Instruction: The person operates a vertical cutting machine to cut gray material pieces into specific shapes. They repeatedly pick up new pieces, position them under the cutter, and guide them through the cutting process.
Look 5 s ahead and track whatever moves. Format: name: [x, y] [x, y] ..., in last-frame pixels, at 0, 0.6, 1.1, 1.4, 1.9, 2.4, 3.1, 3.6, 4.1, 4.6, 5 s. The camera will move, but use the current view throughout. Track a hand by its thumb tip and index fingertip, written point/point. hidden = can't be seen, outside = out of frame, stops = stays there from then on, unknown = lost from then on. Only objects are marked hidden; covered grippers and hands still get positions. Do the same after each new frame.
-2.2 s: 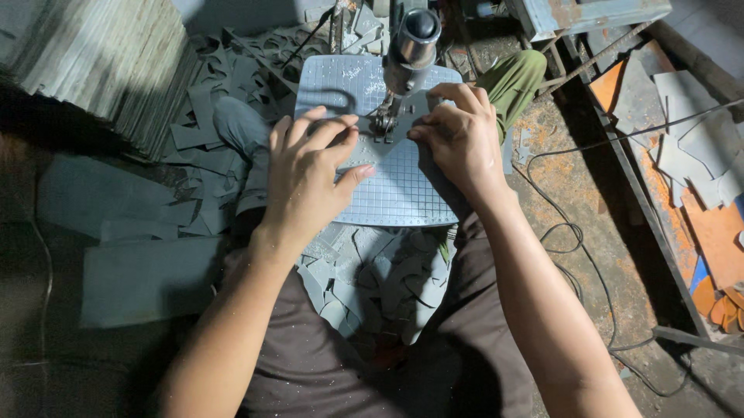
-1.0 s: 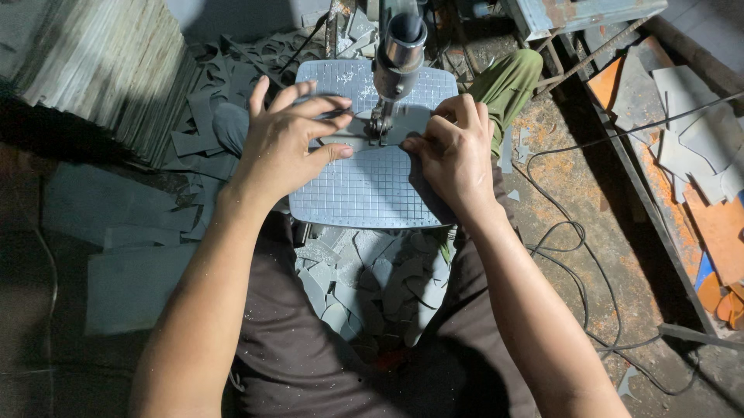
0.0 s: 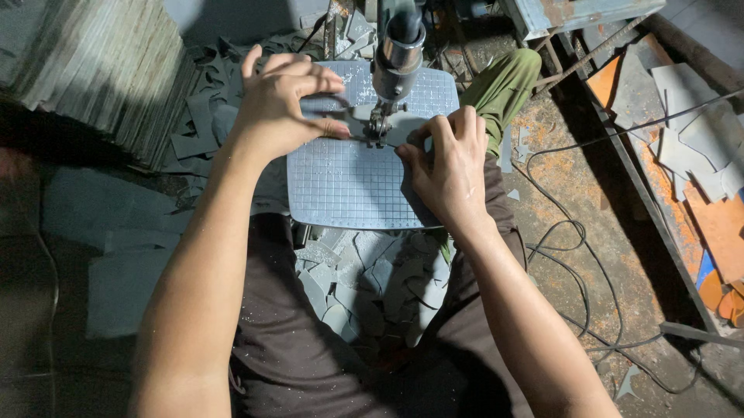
curved gray sheet piece: [405, 125] [427, 132] [425, 210] [411, 230] hidden hidden hidden hidden hidden hidden hidden
curved gray sheet piece: hidden hidden hidden hidden hidden hidden [388, 297] [374, 201] [417, 210] [459, 200] [399, 199]
left hand: [349, 139]/[337, 93] [322, 130]/[315, 111] [317, 125]/[314, 112] [315, 125]/[315, 110] [314, 204]/[311, 195] [359, 275]/[356, 261] [362, 290]/[350, 291] [354, 166]/[346, 164] [407, 285]/[399, 240] [376, 231]/[369, 204] [363, 213]/[349, 189]
right hand: [401, 152]/[424, 137] [416, 158]/[460, 136] [448, 233]/[466, 214] [422, 248]/[420, 220] [423, 176]/[420, 157] [426, 175]/[420, 158] [424, 172]/[419, 155] [410, 215]/[414, 185] [423, 231]/[429, 228] [443, 219]/[449, 216] [421, 226]/[424, 211]

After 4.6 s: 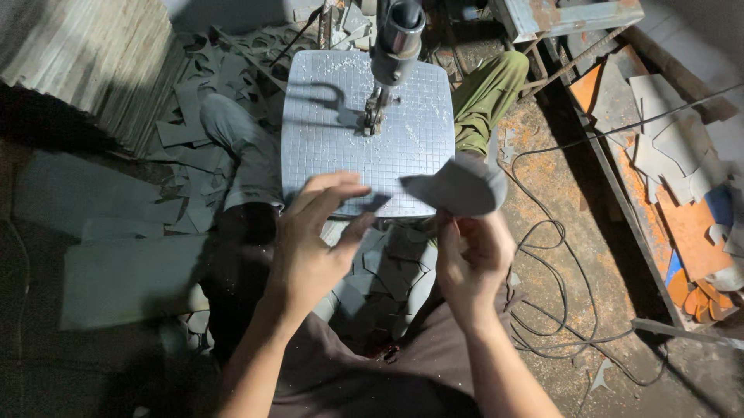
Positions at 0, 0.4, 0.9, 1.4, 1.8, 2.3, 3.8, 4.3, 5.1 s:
curved gray sheet piece: [458, 190] [396, 188] [382, 170] [384, 161] [384, 159] [385, 157] [388, 156] stops
left hand: [375, 219]/[368, 192] [360, 201]/[346, 176] [383, 202]/[355, 157] [383, 185]/[358, 147] [383, 181]/[358, 144] [395, 192]/[358, 151] [394, 185]/[357, 139] [391, 180]/[356, 135] [388, 171]/[355, 125]
right hand: [441, 209]/[448, 206] [418, 216]/[421, 201] [418, 209]/[408, 180] [413, 193]/[410, 168] [413, 191]/[410, 166] [413, 189]/[411, 163] [409, 187]/[410, 164] [407, 186]/[409, 161] [400, 184]/[404, 160]

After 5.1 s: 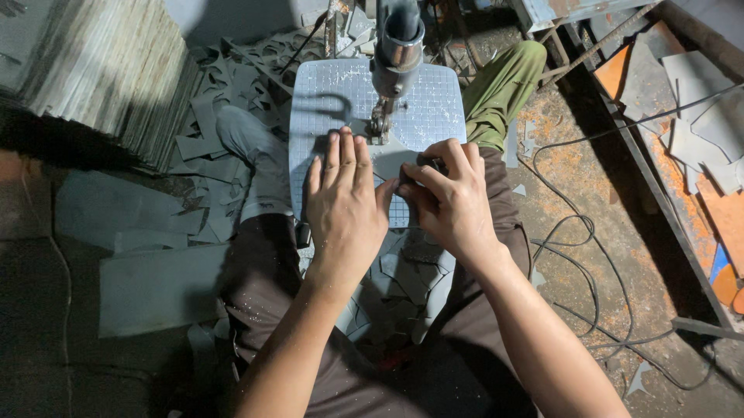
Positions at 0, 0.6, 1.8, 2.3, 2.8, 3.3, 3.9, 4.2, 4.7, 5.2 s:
left hand: [391, 179]/[356, 136] [387, 170]/[355, 128] [384, 163]/[359, 117] [382, 159]/[362, 110] [375, 155]/[364, 110] [385, 167]/[362, 133] [393, 173]/[360, 131] [392, 172]/[360, 132] [383, 165]/[361, 119] [376, 164]/[366, 117]
right hand: [403, 192]/[405, 168] [397, 190]/[404, 163] [396, 195]/[434, 167] [389, 193]/[432, 172] [380, 189]/[424, 176] [386, 186]/[421, 174] [392, 206]/[409, 161] [392, 206]/[405, 161] [387, 207]/[402, 158] [390, 202]/[399, 154]

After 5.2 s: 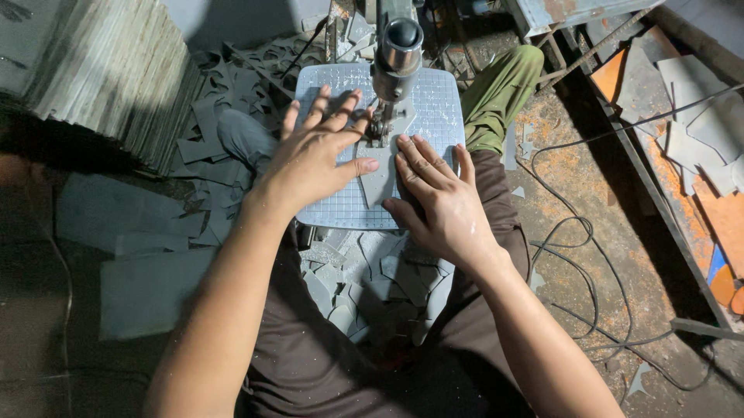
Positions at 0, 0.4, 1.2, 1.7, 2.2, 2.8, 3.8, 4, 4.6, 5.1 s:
curved gray sheet piece: [379, 151] [378, 148] [378, 151] [379, 152] [378, 150] [378, 145] [378, 138] [379, 135] [385, 132] [391, 129]
left hand: [376, 167]/[366, 121] [373, 165]/[369, 119] [388, 199]/[358, 146] [387, 193]/[360, 150] [384, 191]/[360, 147] [370, 186]/[357, 138] [352, 172]/[346, 136] [350, 167]/[345, 133] [345, 157]/[341, 130] [346, 149]/[339, 126]
right hand: [390, 205]/[399, 157] [381, 200]/[396, 158] [406, 195]/[403, 152] [417, 149]/[408, 118] [416, 148]/[408, 120] [419, 154]/[412, 124] [424, 164]/[417, 136] [425, 166]/[418, 137] stops

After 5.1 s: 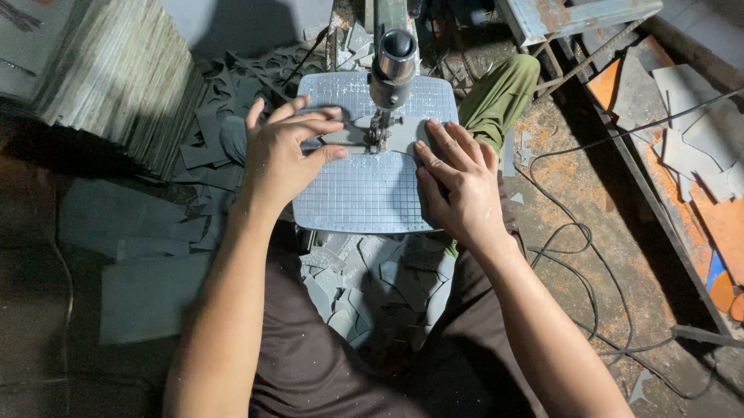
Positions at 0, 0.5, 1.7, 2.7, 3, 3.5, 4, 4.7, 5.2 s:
curved gray sheet piece: hidden hidden hidden [370, 293] [375, 218] [444, 217] [384, 210] [382, 181] [383, 169]
left hand: [347, 155]/[341, 132] [345, 142]/[336, 125] [340, 239]/[339, 240] [342, 294]/[338, 295] [344, 207]/[339, 202] [400, 242]/[383, 214] [365, 224]/[351, 208] [374, 204]/[363, 186] [376, 192]/[367, 173]
right hand: [423, 174]/[417, 147] [418, 183]/[415, 155] [423, 257]/[416, 229] [403, 194]/[410, 177] [414, 217]/[409, 207] [461, 230]/[469, 219] [422, 258]/[404, 235] [412, 198]/[418, 172] [410, 181]/[414, 156]

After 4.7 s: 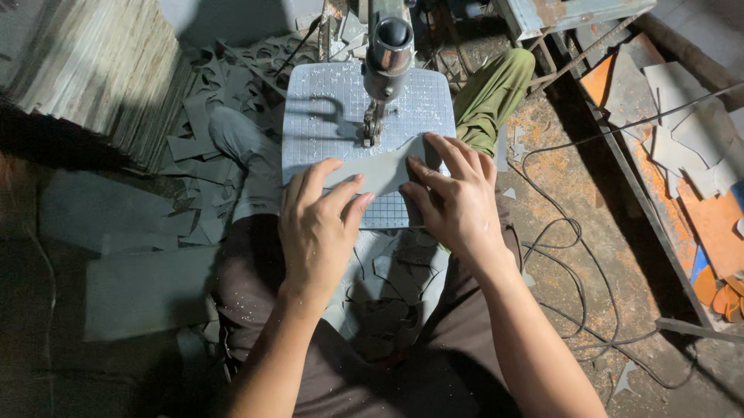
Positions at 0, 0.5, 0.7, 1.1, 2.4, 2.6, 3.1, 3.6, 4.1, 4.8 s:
curved gray sheet piece: [377, 173] [377, 161] [376, 161] [375, 160] [380, 156] stops
left hand: [369, 197]/[357, 178] [371, 184]/[362, 165] [370, 182]/[361, 163] [370, 181]/[361, 163] [362, 170]/[355, 154] [359, 168]/[354, 152] [353, 155]/[351, 141] [380, 193]/[350, 148] [372, 186]/[350, 140] [383, 168]/[348, 125]
right hand: [407, 191]/[413, 165] [405, 174]/[410, 149] [404, 172]/[409, 146] [402, 173]/[410, 146] [399, 175]/[410, 148] [396, 176]/[412, 153] [387, 175]/[410, 157] [397, 178]/[406, 155] [398, 183]/[405, 159] [391, 187]/[399, 160]

